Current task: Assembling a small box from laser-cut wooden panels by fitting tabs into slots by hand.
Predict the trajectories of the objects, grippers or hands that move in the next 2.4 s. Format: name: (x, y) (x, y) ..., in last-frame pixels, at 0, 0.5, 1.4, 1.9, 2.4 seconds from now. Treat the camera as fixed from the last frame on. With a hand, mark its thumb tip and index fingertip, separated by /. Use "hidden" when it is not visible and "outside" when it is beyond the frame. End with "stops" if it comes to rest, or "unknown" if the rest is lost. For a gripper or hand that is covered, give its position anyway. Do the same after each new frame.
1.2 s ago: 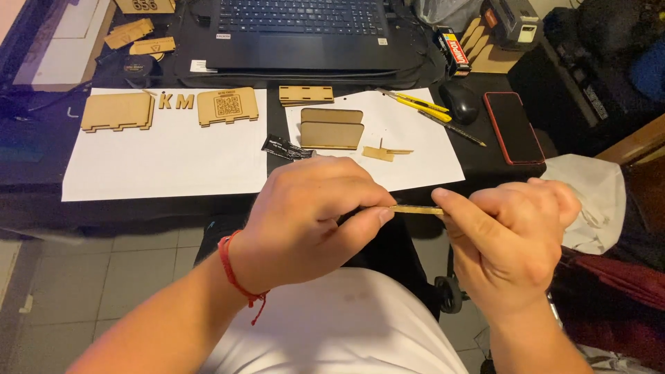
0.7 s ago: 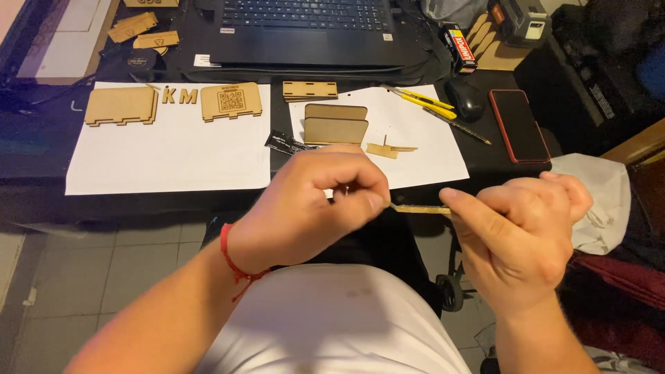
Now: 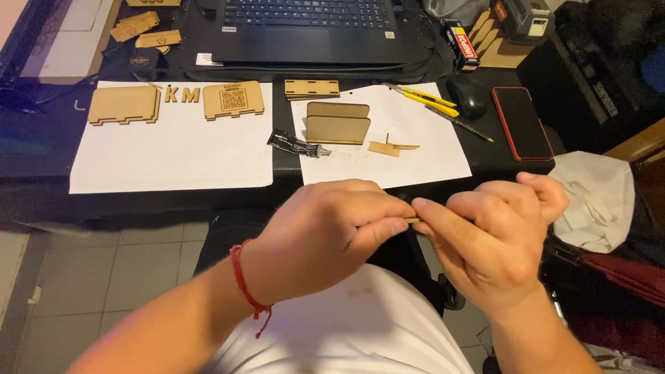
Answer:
thin wooden strip: (412, 220) (407, 218) (510, 83) outside hidden
left hand: (403, 224)/(415, 220) (386, 222)/(386, 229) (254, 112)/(248, 146) unknown
right hand: (427, 217)/(418, 202) (427, 218)/(422, 206) (530, 105)/(527, 90) outside outside

